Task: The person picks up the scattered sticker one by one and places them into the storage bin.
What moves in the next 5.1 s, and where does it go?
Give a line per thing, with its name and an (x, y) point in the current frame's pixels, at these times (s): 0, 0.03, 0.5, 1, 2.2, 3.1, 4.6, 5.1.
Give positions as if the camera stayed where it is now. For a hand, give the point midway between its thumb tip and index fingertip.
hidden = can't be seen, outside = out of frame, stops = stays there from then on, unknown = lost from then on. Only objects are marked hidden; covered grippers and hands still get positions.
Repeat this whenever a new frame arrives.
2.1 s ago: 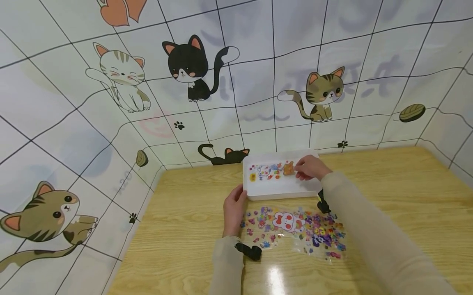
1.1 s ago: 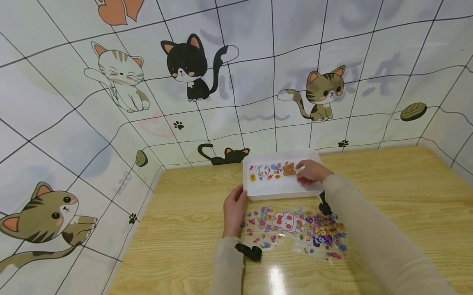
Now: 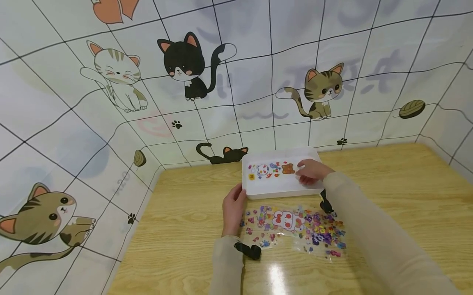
right hand: (301, 170) (301, 169) (300, 166) (300, 168) (306, 177) (317, 190) (328, 215) (325, 217)

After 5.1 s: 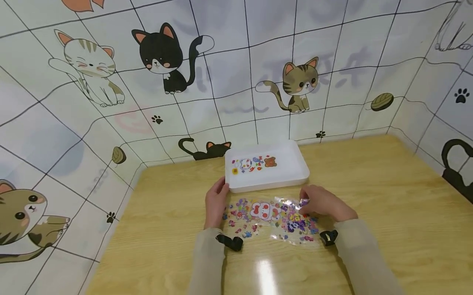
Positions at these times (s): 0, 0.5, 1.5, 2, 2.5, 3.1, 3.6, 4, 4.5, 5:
clear sticker sheet with purple letters: (295, 220) (292, 214) (288, 211) (282, 216) (278, 216) (275, 215) (273, 216) (270, 212) (268, 198) (265, 180)
right hand: (304, 207) (303, 201) (302, 200) (298, 205) (295, 204) (295, 205) (294, 203) (293, 199) (292, 188) (291, 181)

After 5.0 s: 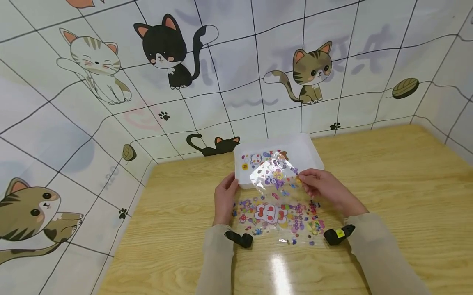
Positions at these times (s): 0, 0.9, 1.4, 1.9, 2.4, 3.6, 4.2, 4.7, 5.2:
clear sticker sheet with purple letters: (275, 176) (275, 163) (280, 155) (281, 152) (283, 149) (284, 156) stops
right hand: (303, 178) (303, 169) (304, 167) (302, 163) (303, 159) (298, 160) (301, 158) (306, 155) (309, 154)

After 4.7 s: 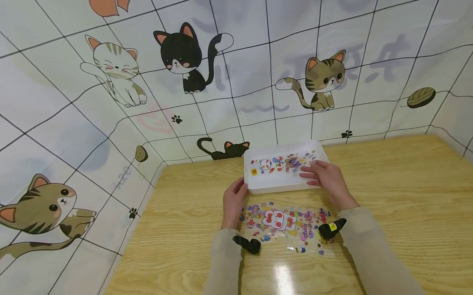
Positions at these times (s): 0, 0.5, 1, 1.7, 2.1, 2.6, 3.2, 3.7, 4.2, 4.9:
right hand: (316, 161) (320, 160) (314, 161) (304, 181) (302, 187) (293, 198) (290, 210) (290, 209) (285, 210) (301, 208)

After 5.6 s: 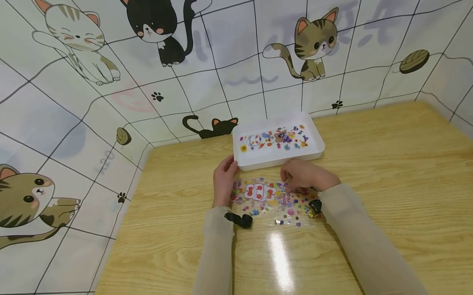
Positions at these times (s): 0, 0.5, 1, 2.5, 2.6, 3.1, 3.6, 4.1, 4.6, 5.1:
clear sticker sheet with white bunny: (265, 193) (263, 191) (263, 190) (263, 189) (263, 189) (258, 184) (259, 179) (261, 177) (261, 176) (263, 173)
right hand: (288, 186) (285, 184) (288, 185) (285, 182) (286, 183) (284, 179) (280, 170) (283, 167) (282, 170) (285, 165)

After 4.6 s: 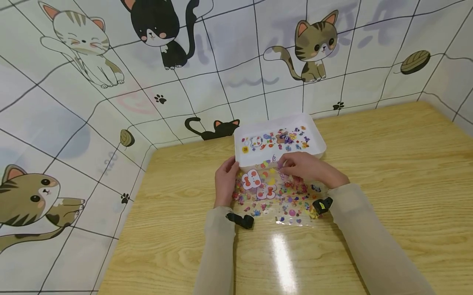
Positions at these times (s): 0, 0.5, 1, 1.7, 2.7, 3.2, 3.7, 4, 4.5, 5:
clear sticker sheet with white bunny: (262, 176) (264, 173) (267, 169) (270, 165) (273, 158) (274, 157) (276, 149) (276, 145) stops
right hand: (283, 170) (286, 166) (289, 160) (294, 153) (297, 145) (301, 144) (305, 139) stops

